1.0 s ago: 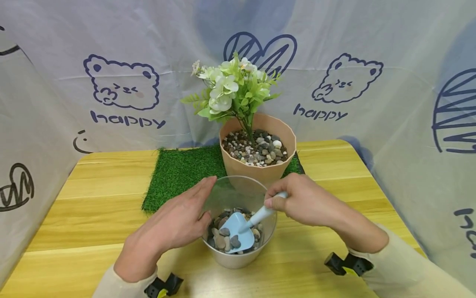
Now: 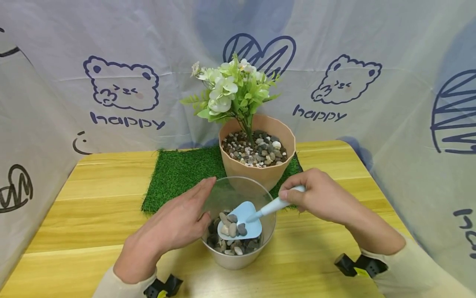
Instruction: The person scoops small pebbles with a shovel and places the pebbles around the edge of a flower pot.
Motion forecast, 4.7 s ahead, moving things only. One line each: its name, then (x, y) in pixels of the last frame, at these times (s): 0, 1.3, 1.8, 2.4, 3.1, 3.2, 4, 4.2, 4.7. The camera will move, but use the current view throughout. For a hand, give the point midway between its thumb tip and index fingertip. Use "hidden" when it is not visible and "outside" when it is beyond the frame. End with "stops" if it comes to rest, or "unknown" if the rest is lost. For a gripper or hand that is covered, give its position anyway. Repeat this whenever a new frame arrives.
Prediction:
light blue plastic shovel: (254, 217) (271, 201) (294, 165) (309, 133) (315, 133) (315, 132) (311, 130) (303, 134) (255, 191)
scoop of gray and beige pebbles: (231, 226) (247, 207) (265, 165) (289, 132) (286, 139) hidden hidden hidden hidden
right hand: (277, 195) (298, 182) (323, 152) (328, 124) (334, 123) (335, 123) (324, 123) (320, 126) (272, 182)

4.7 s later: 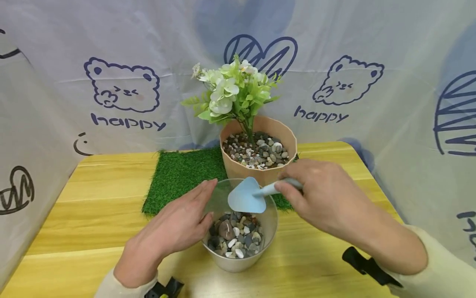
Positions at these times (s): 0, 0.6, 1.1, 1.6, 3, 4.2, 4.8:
light blue plastic shovel: (256, 194) (245, 208) (239, 202) (230, 209) (249, 217) (245, 235) (246, 234)
right hand: (273, 184) (261, 205) (251, 203) (242, 207) (256, 205) (251, 215) (254, 212)

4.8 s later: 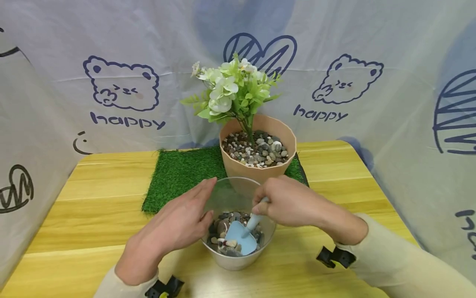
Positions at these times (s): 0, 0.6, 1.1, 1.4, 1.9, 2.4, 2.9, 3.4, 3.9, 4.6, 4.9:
light blue plastic shovel: (245, 233) (245, 231) (247, 227) (251, 225) (255, 216) (262, 208) (267, 203) (271, 193) (300, 147) (306, 143) (306, 143)
scoop of gray and beige pebbles: hidden (226, 246) (225, 242) (226, 239) (229, 226) (236, 216) (239, 210) (241, 197) (271, 145) (281, 144) (282, 144)
right hand: (253, 211) (256, 205) (266, 202) (270, 200) (279, 193) (286, 186) (290, 182) (298, 173) (325, 137) (328, 132) (328, 132)

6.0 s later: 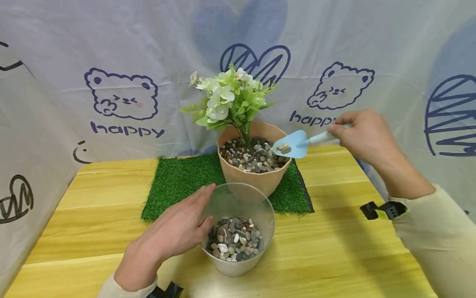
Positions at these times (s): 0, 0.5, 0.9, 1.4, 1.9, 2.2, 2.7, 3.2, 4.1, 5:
light blue plastic shovel: (304, 143) (304, 139) (297, 138) (254, 193) (237, 217) (231, 224) (231, 225) (232, 231) (233, 237) (239, 234)
right hand: (322, 130) (321, 126) (318, 128) (275, 176) (249, 205) (243, 210) (241, 212) (241, 218) (240, 221) (253, 208)

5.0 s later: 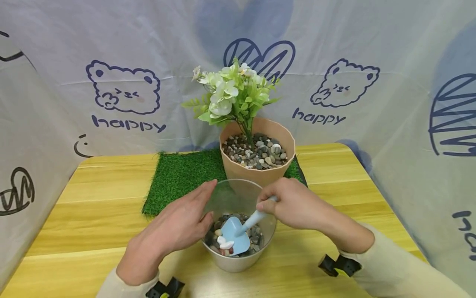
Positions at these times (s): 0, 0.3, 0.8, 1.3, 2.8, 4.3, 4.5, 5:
light blue plastic shovel: (241, 230) (243, 229) (247, 227) (251, 225) (295, 136) (286, 129) (286, 130) (292, 134)
scoop of white and reddish pebbles: (225, 244) (224, 244) (224, 242) (225, 239) (272, 139) hidden hidden hidden
right hand: (255, 205) (261, 205) (268, 202) (272, 200) (314, 128) (299, 121) (301, 121) (316, 129)

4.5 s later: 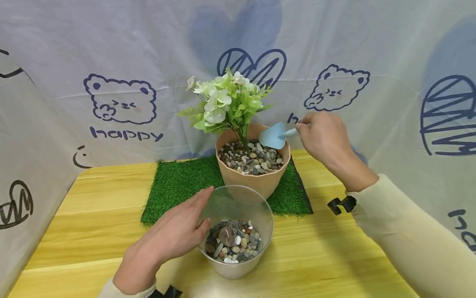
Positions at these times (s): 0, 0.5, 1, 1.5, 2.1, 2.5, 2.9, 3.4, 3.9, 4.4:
light blue plastic shovel: (280, 135) (285, 139) (248, 207) (232, 216) (231, 222) (240, 224) (246, 225) (248, 227) (247, 236) (243, 241)
right hand: (294, 126) (307, 133) (260, 198) (241, 209) (237, 211) (242, 207) (244, 203) (247, 205) (250, 212) (247, 217)

